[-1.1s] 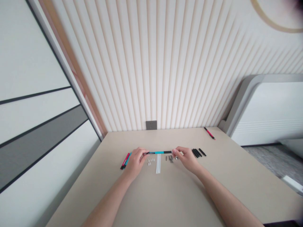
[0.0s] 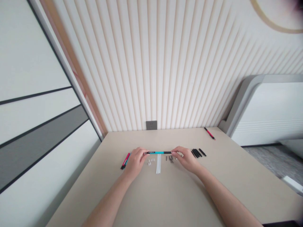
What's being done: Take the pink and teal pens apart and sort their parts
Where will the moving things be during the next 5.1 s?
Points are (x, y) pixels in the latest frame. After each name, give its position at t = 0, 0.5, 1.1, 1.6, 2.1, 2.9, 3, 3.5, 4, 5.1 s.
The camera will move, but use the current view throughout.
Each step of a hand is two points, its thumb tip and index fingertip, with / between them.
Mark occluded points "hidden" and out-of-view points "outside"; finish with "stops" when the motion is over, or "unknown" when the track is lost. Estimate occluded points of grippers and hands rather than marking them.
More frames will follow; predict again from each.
teal pen with black grip: (160, 153) (159, 152) (159, 153) (160, 153) (165, 151) (204, 132) (204, 132) (203, 130) (204, 130) (206, 131)
left hand: (148, 155)/(148, 154) (147, 154)/(148, 153) (148, 154)/(149, 153) (148, 155)/(149, 154) (157, 160)/(156, 162) (159, 164)/(159, 168) (158, 164)/(158, 168) (157, 162)/(158, 166) (154, 158)/(155, 161) (140, 150)/(141, 149)
right hand: (173, 153)/(172, 156) (173, 154)/(170, 153) (174, 154)/(172, 160) (173, 154)/(170, 154) (168, 154)/(165, 154) (204, 134)/(203, 135) (206, 134)/(205, 135) (207, 133)/(205, 134) (208, 132)/(206, 134) (210, 135)/(208, 136)

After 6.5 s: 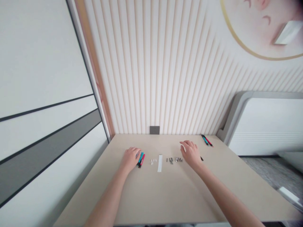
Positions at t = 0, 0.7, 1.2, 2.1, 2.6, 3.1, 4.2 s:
pink pen barrel: (142, 160) (142, 160) (146, 159) (159, 154) (166, 155) (165, 156) (160, 154)
left hand: (140, 152)/(142, 152) (145, 155)/(145, 157) (148, 157)/(146, 161) (154, 153)/(155, 154) (151, 162)/(152, 161) (150, 161)/(150, 164) (150, 150)/(151, 151)
right hand: (183, 146)/(180, 143) (165, 158)/(162, 157) (164, 160)/(160, 160) (162, 158)/(160, 155) (167, 153)/(166, 152) (166, 153)/(165, 153) (165, 154)/(165, 156)

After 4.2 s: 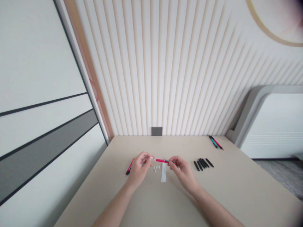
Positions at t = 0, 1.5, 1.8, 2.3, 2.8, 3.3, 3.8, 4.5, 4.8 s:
pink pen barrel: (163, 161) (159, 168) (154, 164) (154, 164) (155, 163) (156, 162) (159, 166) (160, 162) (160, 163)
white ink refill: hidden hidden (165, 171) (165, 175) (162, 184) (165, 172) (168, 167) (171, 161) (170, 163)
left hand: (152, 158)/(153, 159) (161, 168)/(162, 169) (157, 165)/(156, 167) (157, 166)/(155, 169) (156, 166)/(158, 165) (155, 165)/(157, 163) (158, 168)/(160, 168) (155, 164)/(155, 163) (154, 164)/(155, 164)
right hand: (170, 162)/(169, 164) (165, 172)/(163, 172) (169, 169)/(166, 171) (166, 179)/(165, 182) (162, 188)/(162, 190) (166, 172)/(164, 175) (169, 168)/(166, 168) (175, 162)/(169, 162) (173, 164)/(169, 162)

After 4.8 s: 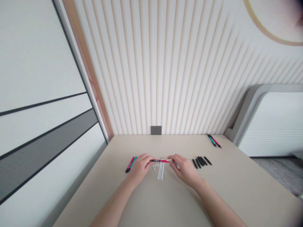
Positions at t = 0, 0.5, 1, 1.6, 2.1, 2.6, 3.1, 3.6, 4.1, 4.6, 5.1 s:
pink pen barrel: (160, 161) (159, 160) (160, 161) (158, 157) (158, 158) (159, 159) (157, 156) (158, 159) (159, 160) (155, 154) (157, 155)
white ink refill: (169, 161) (170, 160) (171, 163) (170, 156) (170, 157) (171, 157) (170, 155) (170, 158) (171, 160) (168, 151) (169, 153)
right hand: (172, 162)/(168, 160) (173, 162)/(170, 163) (170, 163)/(168, 160) (174, 157)/(171, 150) (174, 156)/(173, 151) (175, 157)/(173, 153) (175, 154)/(173, 155) (173, 158)/(172, 155) (176, 153)/(172, 153) (182, 155)/(180, 155) (176, 163)/(175, 163)

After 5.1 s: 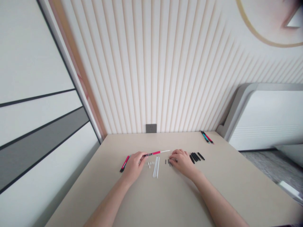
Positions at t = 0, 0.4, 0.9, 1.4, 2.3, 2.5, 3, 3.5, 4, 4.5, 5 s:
small metal spring: hidden hidden hidden (172, 150) (171, 150) (170, 151) (168, 154) (167, 152) (166, 152) (167, 153) (169, 155)
right hand: (171, 160)/(170, 161) (170, 161)/(169, 161) (171, 158)/(167, 156) (173, 149)/(172, 148) (174, 148)/(172, 148) (173, 149)/(172, 149) (170, 154)/(169, 150) (179, 145)/(176, 143) (171, 148)/(170, 151) (172, 158)/(171, 161) (188, 155)/(186, 156)

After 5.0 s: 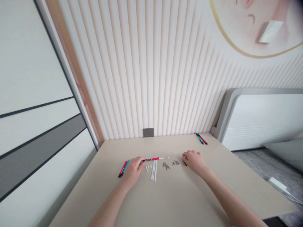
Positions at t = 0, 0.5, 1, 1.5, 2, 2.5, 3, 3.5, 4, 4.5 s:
black pen grip section: (185, 163) (183, 151) (173, 150) (169, 153) (166, 159) (165, 160) stops
right hand: (184, 158)/(183, 158) (182, 152)/(179, 151) (176, 149)/(175, 148) (173, 152)/(172, 151) (169, 158)/(168, 161) (169, 160)/(168, 161) (169, 161)/(167, 164) (169, 161)/(169, 165) (169, 161)/(169, 167) (168, 163)/(167, 164)

